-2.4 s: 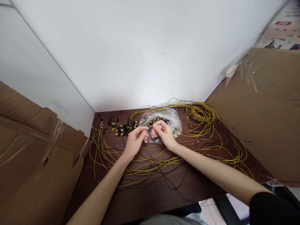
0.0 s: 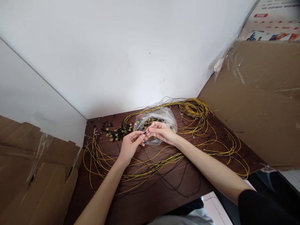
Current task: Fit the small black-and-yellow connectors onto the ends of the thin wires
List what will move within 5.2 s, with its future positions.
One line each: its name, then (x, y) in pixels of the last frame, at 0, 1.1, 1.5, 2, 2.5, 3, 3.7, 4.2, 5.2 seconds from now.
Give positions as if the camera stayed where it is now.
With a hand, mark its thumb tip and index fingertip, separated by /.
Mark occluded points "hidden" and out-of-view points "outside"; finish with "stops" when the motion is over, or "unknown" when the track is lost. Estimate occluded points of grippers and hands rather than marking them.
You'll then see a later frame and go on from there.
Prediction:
right hand: (150, 130)/(150, 130) (151, 126)/(150, 127) (150, 132)/(147, 129) (151, 126)/(150, 125) (151, 124)/(151, 124) (149, 129)/(148, 127) (150, 128)/(149, 127) (149, 128)/(150, 129) (148, 131)/(148, 129)

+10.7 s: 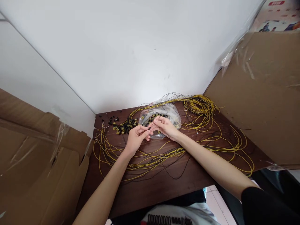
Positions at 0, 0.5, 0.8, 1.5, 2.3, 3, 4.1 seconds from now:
left hand: (152, 131)/(149, 131) (152, 131)/(149, 131) (152, 132)/(147, 125) (138, 122)/(146, 125) (152, 130)/(153, 133) stops
right hand: (154, 121)/(154, 122) (152, 125)/(152, 125) (153, 125)/(153, 124) (158, 118)/(158, 117) (153, 125)/(154, 124) stops

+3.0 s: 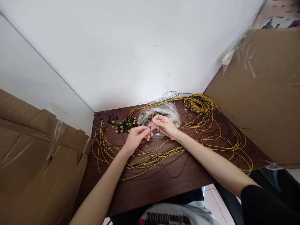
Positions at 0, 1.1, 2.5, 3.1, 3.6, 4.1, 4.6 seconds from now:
left hand: (151, 130)/(153, 133) (150, 128)/(153, 132) (153, 131)/(155, 133) (146, 126)/(148, 124) stops
right hand: (153, 121)/(152, 121) (153, 122)/(152, 121) (153, 120)/(154, 121) (149, 129)/(148, 127) (150, 127)/(149, 127) stops

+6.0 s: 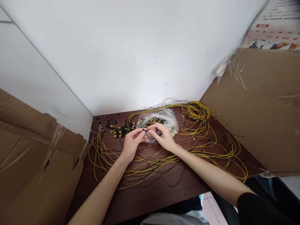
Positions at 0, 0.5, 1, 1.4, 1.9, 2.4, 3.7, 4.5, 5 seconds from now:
right hand: (150, 131)/(147, 130) (149, 133)/(148, 134) (149, 133)/(148, 134) (149, 133)/(149, 134) (149, 133)/(147, 133) (152, 130)/(148, 129) (155, 129)/(153, 130) (151, 130)/(150, 130) (151, 131)/(150, 132)

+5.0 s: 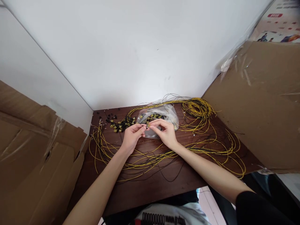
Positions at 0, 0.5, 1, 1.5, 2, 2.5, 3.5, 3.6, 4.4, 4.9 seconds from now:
right hand: (151, 127)/(150, 127) (151, 129)/(149, 129) (151, 128)/(149, 129) (149, 130)/(148, 130) (147, 133)/(148, 129) (149, 132)/(148, 129) (151, 129)/(148, 127) (151, 129)/(148, 128) (151, 129)/(149, 128) (155, 124)/(152, 122)

